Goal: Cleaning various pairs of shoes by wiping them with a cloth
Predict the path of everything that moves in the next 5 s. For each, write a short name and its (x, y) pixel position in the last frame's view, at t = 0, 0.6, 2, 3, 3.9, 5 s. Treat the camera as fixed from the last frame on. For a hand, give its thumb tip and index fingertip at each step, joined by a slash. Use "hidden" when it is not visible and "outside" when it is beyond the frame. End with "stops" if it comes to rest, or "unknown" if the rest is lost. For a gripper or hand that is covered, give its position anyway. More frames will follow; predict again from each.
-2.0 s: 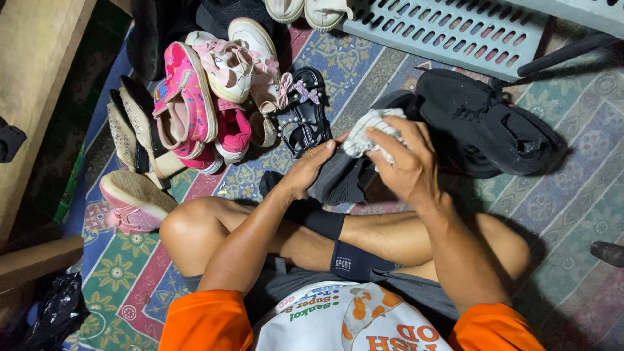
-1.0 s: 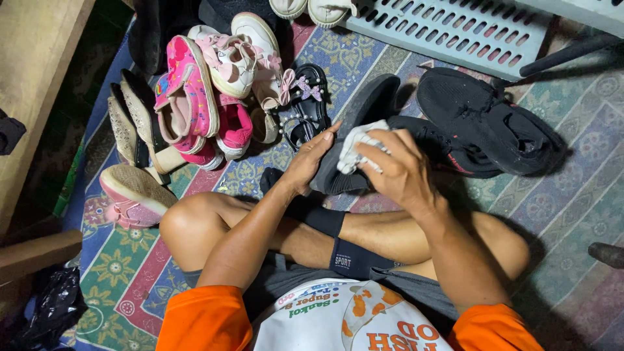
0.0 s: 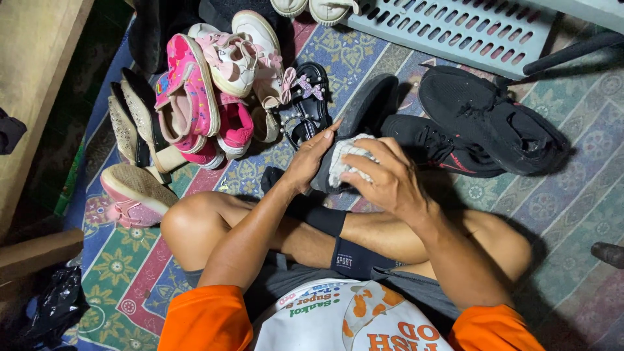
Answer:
black knit sneaker: (356, 134) (354, 131) (355, 125) (351, 117) (350, 123) (361, 138)
white checkered cloth: (350, 160) (363, 151) (385, 135) (371, 139) (348, 161) (439, 111)
left hand: (329, 131)/(336, 120) (332, 132)/(339, 120) (334, 144)/(335, 118) (320, 140)/(328, 128) (318, 135)/(329, 125) (323, 147)/(337, 129)
right hand: (340, 174)/(341, 157) (355, 157)/(363, 149) (375, 144)/(386, 126) (362, 156)/(371, 137) (337, 183)/(339, 167) (430, 116)/(442, 102)

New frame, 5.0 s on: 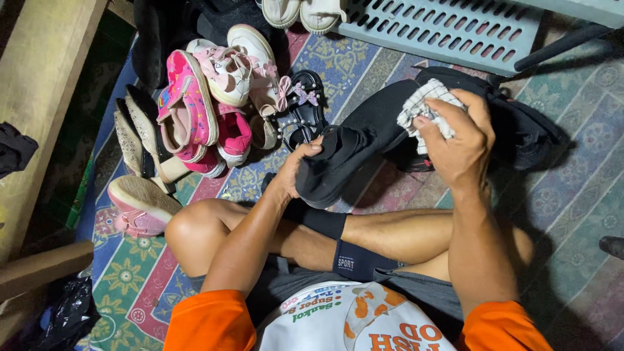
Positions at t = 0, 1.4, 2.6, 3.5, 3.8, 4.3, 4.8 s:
white checkered cloth: (427, 111) (394, 123) (369, 135) (371, 149) (345, 172) (357, 155) (341, 166)
left hand: (319, 152)/(332, 134) (328, 154)/(342, 135) (339, 149)/(348, 132) (334, 148)/(345, 131) (333, 149)/(345, 132) (329, 141)/(339, 124) (328, 137)/(337, 121)
right hand: (419, 117)/(430, 102) (382, 141)/(388, 124) (362, 151)/(362, 136) (369, 165)/(369, 152) (338, 188)/(339, 176) (357, 168)/(353, 159) (344, 176)/(340, 167)

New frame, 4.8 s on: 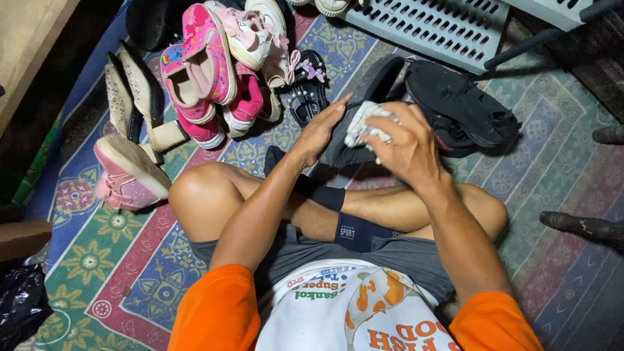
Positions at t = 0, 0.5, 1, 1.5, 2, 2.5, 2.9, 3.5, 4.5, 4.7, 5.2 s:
black knit sneaker: (360, 111) (358, 113) (347, 94) (350, 96) (362, 102) (362, 104) (366, 113) (375, 118) (379, 123) (371, 125) (371, 127)
white checkered cloth: (367, 123) (373, 126) (367, 127) (362, 136) (379, 120) (409, 89) (417, 88) (437, 82) (422, 82) (412, 86) (415, 84)
left hand: (343, 105)/(351, 92) (345, 107)/(350, 94) (332, 92)/(334, 78) (331, 102)/(344, 102) (336, 110)/(345, 102) (334, 117)/(342, 100) (335, 127)/(344, 108) (342, 135)/(352, 110) (353, 135)/(360, 113) (347, 119)/(353, 113) (348, 119)/(352, 110)
right hand: (368, 133)/(366, 123) (371, 136)/(372, 125) (364, 137)/(368, 124) (352, 152)/(357, 141) (370, 134)/(375, 122) (398, 99)/(409, 87) (407, 100)/(417, 87) (429, 89)/(440, 80) (415, 91)/(425, 80) (407, 95)/(413, 85) (409, 94)/(419, 81)

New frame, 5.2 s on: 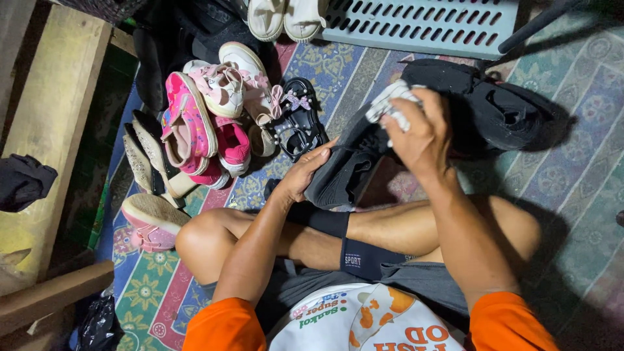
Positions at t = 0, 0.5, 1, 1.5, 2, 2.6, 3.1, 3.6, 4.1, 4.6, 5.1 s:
black knit sneaker: (358, 153) (356, 151) (355, 150) (352, 145) (346, 137) (353, 151) (353, 153) (353, 157) (352, 161) (352, 157) (356, 154)
white checkered cloth: (391, 105) (394, 103) (399, 106) (391, 114) (382, 120) (383, 119) (393, 111) (378, 123) (379, 125) (364, 138) (350, 153)
left hand: (330, 151)/(337, 138) (330, 151)/(336, 139) (324, 150)/(334, 139) (320, 147)/(331, 136) (311, 148)/(329, 150) (321, 149)/(331, 141) (325, 151)/(334, 142) (328, 151)/(337, 142) stops
right hand: (388, 116)/(394, 103) (391, 114)/(395, 98) (394, 119)/(395, 109) (384, 127)/(387, 119) (377, 137)/(377, 126) (379, 130)/(382, 119) (389, 123)/(390, 112) (375, 137)/(371, 128) (380, 137)/(375, 131) (366, 150)/(361, 147) (349, 169)/(344, 165)

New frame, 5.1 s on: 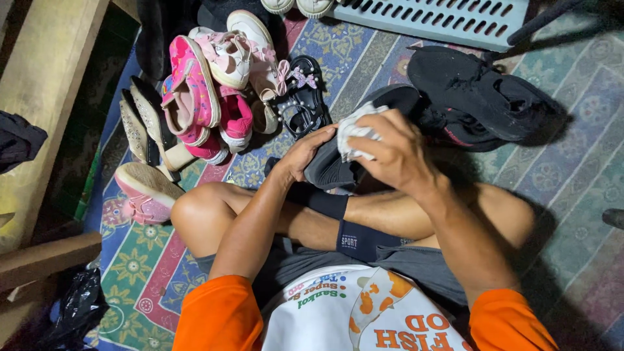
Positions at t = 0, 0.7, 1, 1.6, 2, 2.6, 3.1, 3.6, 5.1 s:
black knit sneaker: (361, 137) (358, 156) (370, 147) (359, 148) (358, 145) (354, 123) (347, 118) (333, 114) (341, 111)
white checkered cloth: (358, 132) (365, 130) (330, 157) (381, 129) (372, 129) (338, 154) (346, 139) (365, 129) (369, 115)
left hand: (335, 132)/(343, 123) (338, 140)/(351, 133) (338, 140)/(348, 144) (337, 137)/(348, 128) (339, 138)/(349, 123) (330, 122)/(337, 107) (326, 119)/(330, 103) (315, 113)/(323, 101) (307, 119)/(324, 121)
right hand: (355, 148)/(351, 143) (367, 146)/(361, 142) (329, 178)/(321, 172) (383, 138)/(381, 131) (371, 144)/(370, 137) (338, 163)/(335, 157) (350, 147)/(349, 144) (362, 137)/(362, 130) (365, 127)/(366, 116)

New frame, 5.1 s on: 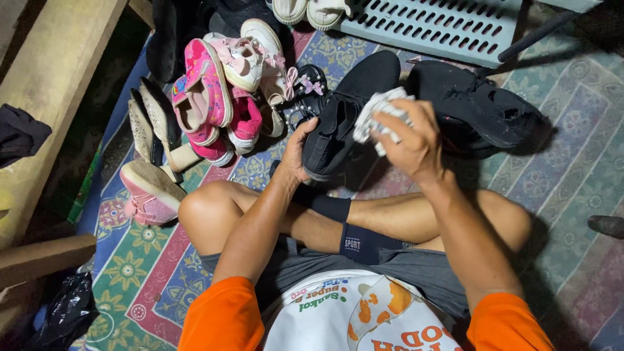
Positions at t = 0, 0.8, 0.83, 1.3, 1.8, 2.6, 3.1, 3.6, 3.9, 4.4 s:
black knit sneaker: (349, 115) (361, 125) (362, 125) (365, 139) stops
white checkered cloth: (379, 117) (406, 108) (400, 111) (406, 109) (401, 109) (409, 100) (407, 100) (409, 100) (396, 107) (390, 108)
left hand: (316, 121)/(332, 124) (328, 132)/(341, 120) (329, 134)/(342, 120) (334, 149)/(348, 127) (341, 148)/(354, 125) (341, 145)/(351, 125) (342, 144)/(351, 125) (340, 136)/(349, 124) (342, 137)/(347, 123) (346, 137)/(349, 122)
right hand: (375, 128)/(377, 117) (397, 121)/(405, 110) (395, 123)/(401, 112) (395, 123)/(398, 110) (391, 121)/(393, 110) (400, 109)/(409, 94) (394, 106)/(404, 91) (398, 103)/(407, 90) (383, 116)/(393, 101) (377, 124)/(385, 102)

